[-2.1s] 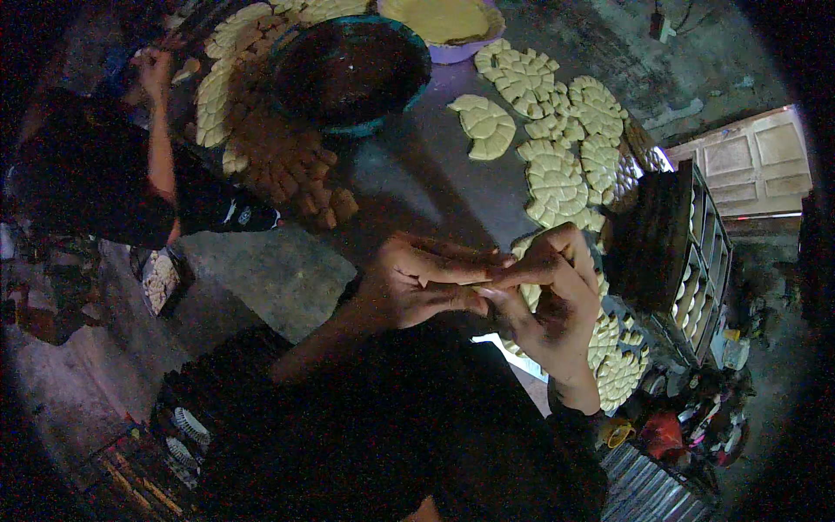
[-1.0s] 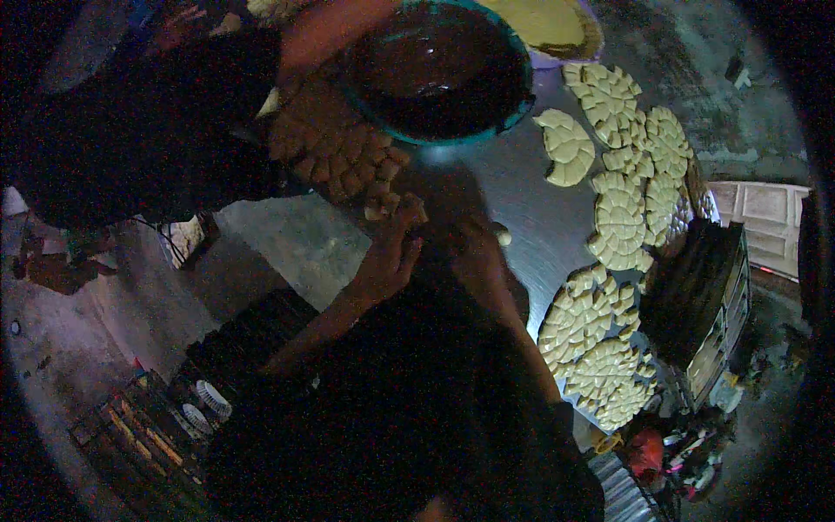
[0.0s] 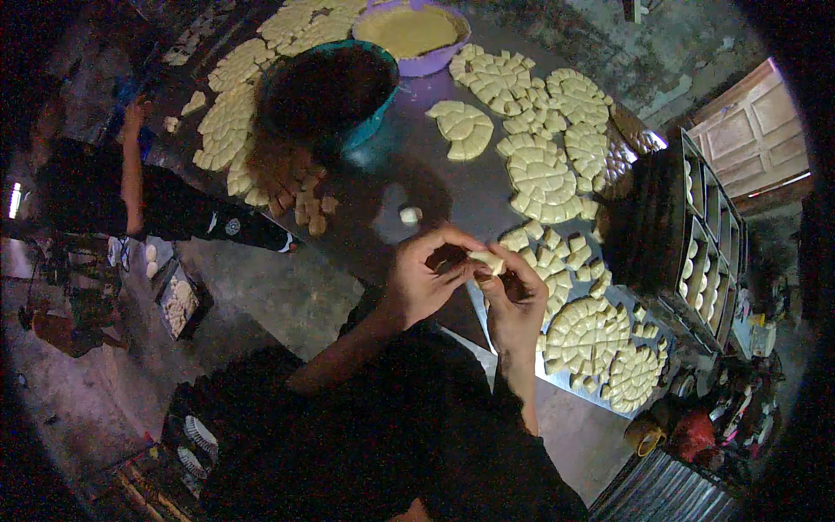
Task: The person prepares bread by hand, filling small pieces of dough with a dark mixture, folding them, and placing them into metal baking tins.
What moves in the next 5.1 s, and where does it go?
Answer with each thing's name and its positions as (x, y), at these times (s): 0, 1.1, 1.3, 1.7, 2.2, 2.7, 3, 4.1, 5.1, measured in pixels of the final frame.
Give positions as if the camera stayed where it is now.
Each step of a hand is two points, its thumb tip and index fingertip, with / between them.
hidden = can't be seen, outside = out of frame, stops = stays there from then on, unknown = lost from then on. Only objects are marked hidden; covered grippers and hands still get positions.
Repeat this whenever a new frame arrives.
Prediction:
pale dough piece: (487, 261) hidden hidden (289, 119) (382, 174) (449, 285) (436, 256) (413, 205) (410, 214)
left hand: (477, 266)/(474, 239) (295, 174)/(300, 170) (288, 181)/(300, 177) (253, 135)/(292, 128) (374, 199)/(381, 162) (445, 269)/(462, 258) (460, 306)/(474, 277) (382, 238)/(386, 237) (407, 238)/(409, 217)
right hand: (481, 276)/(491, 245) (344, 142)/(327, 132) (346, 147)/(335, 136) (293, 108)/(304, 94) (401, 205)/(385, 168) (461, 317)/(453, 301) (465, 297)/(480, 283) (417, 202)/(415, 189) (425, 245)/(432, 223)

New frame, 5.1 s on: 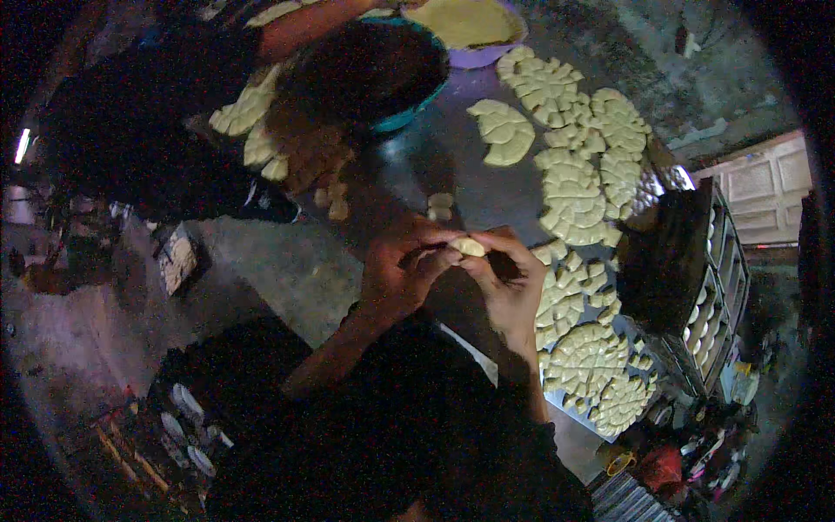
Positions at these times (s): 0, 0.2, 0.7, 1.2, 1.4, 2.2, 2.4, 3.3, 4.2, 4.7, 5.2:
pale dough piece: (467, 247) (502, 241) (396, 122) (455, 47) (473, 45) (502, 232) (545, 278) (512, 345) (475, 247) (462, 216) (462, 216)
left hand: (444, 252)/(449, 229) (470, 251)/(482, 196) (441, 115)/(420, 72) (399, 106)/(404, 94) (381, 105)/(387, 92) (460, 194)/(487, 196) (528, 306)/(543, 264) (519, 349)/(528, 334) (402, 231)/(405, 225) (314, 217)/(319, 200) (373, 266)/(378, 254)
right hand: (462, 263)/(473, 240) (496, 250)/(518, 219) (417, 110)/(447, 79) (449, 28)/(462, 36) (470, 34)/(471, 43) (526, 242)/(530, 214) (540, 314)/(560, 278) (532, 356)/(544, 348) (478, 237)/(482, 228) (395, 220)/(392, 207) (407, 283)/(411, 272)

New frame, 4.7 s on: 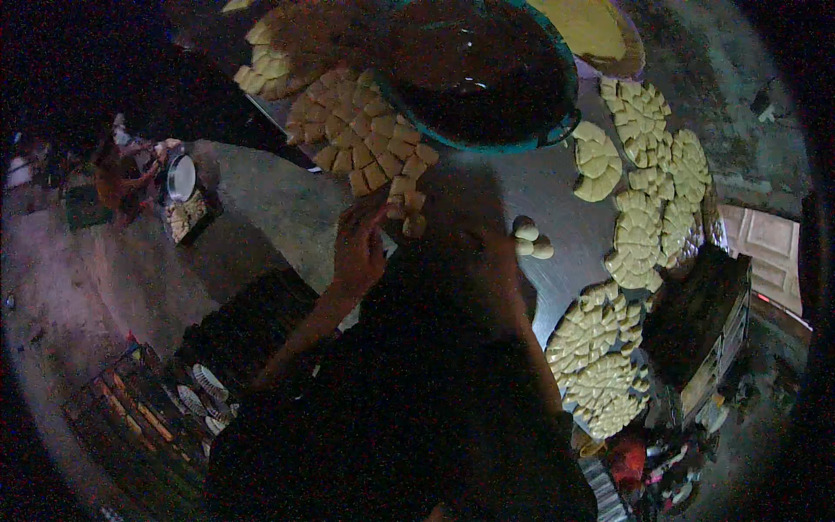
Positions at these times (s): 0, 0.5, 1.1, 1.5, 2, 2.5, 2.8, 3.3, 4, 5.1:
pale dough piece: hidden (479, 312) (591, 412) (553, 288) hidden hidden hidden (540, 181) (573, 285) (582, 84)
left hand: (383, 226)/(391, 209) (454, 303)/(460, 289) (552, 436)/(584, 424) (559, 313)/(554, 243) (465, 226)/(463, 212) (441, 213)/(441, 205) (428, 227)/(428, 213) (477, 296)/(459, 255) (567, 330)/(553, 232) (503, 163)/(514, 143)
right hand: (473, 240)/(470, 224) (479, 315)/(485, 304) (552, 393)/(587, 356) (586, 301)/(589, 244) (561, 116)/(563, 101) (543, 115)/(541, 96) (566, 167)/(581, 151) (546, 181)/(552, 175) (624, 288)/(605, 270) (615, 73)/(601, 62)

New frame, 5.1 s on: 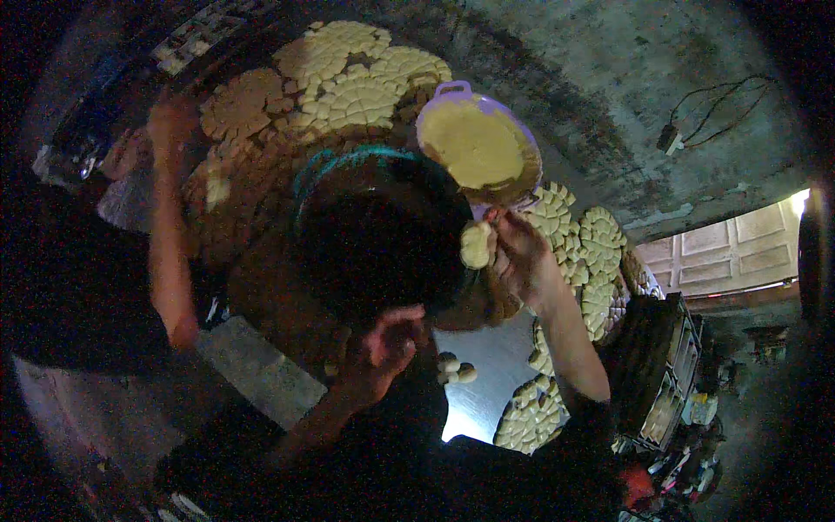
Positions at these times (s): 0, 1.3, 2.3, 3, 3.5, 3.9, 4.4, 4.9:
pale dough piece: (476, 244) (513, 508) (455, 417) hidden hidden (466, 361) stops
pale dough piece: hidden hidden hidden hidden (520, 305) (481, 438) (499, 383) (518, 298)
left hand: (411, 343)/(420, 316) (512, 500)/(513, 490) (450, 411)/(447, 393) (461, 383)/(476, 368) (465, 378)/(467, 360) (473, 433)/(475, 419) (523, 512)/(545, 483) (499, 356)/(468, 295)
right hand: (505, 227)/(494, 214) outside (464, 413)/(471, 388) (517, 343)/(521, 332) (521, 311)/(521, 300) (477, 438)/(484, 425) (515, 469)/(533, 443) (523, 299)/(522, 261)

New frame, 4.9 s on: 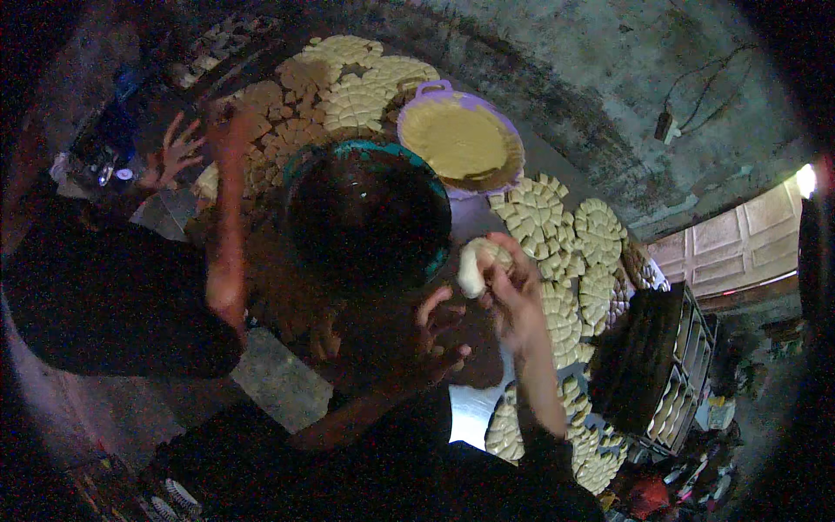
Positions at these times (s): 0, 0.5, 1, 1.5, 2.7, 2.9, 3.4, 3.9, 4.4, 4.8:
pale dough piece: (480, 265) (444, 168) (443, 312) (507, 458) (494, 455) (451, 410) (466, 364) stops
pale dough piece: hidden hidden hidden hidden hidden hidden hidden hidden (534, 451) (499, 402)
left hand: (465, 327)/(435, 269) (432, 140)/(432, 111) (421, 323)/(436, 303) (479, 452)/(494, 421) (466, 430)/(480, 418) (443, 405)/(447, 398) (417, 371)/(417, 367) (409, 407)/(412, 385) (524, 451)/(533, 439) (510, 500)/(532, 460)
right hand: (485, 266)/(486, 231) (446, 168)/(457, 172) (468, 291)/(462, 263) (498, 461)/(510, 445) (473, 465)/(494, 436) (437, 419)/(457, 396) (480, 371)/(480, 361) (540, 376)/(545, 366) (523, 458)/(538, 441) (507, 450)/(524, 421)

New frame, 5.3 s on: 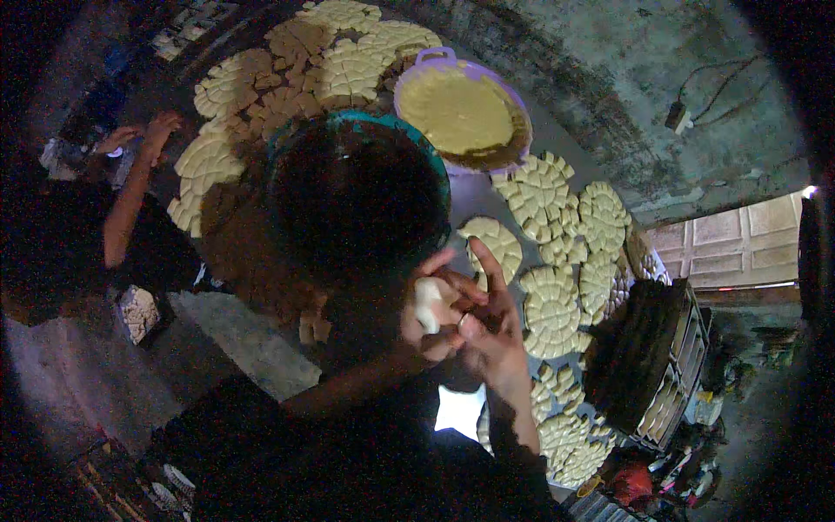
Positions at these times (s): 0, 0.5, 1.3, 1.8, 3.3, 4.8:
pale dough piece: (432, 304) (445, 145) (510, 376) (534, 452) (466, 435) hidden
left hand: (459, 351)/(438, 259) (441, 295)/(426, 241) (477, 357)/(501, 349) (528, 460)/(535, 443) (461, 427)/(464, 419) (444, 348)/(443, 328)
right hand: (463, 313)/(481, 247) (451, 132)/(452, 135) (533, 406)/(541, 369) (536, 454)/(540, 452) (461, 450)/(475, 431) (443, 324)/(436, 308)

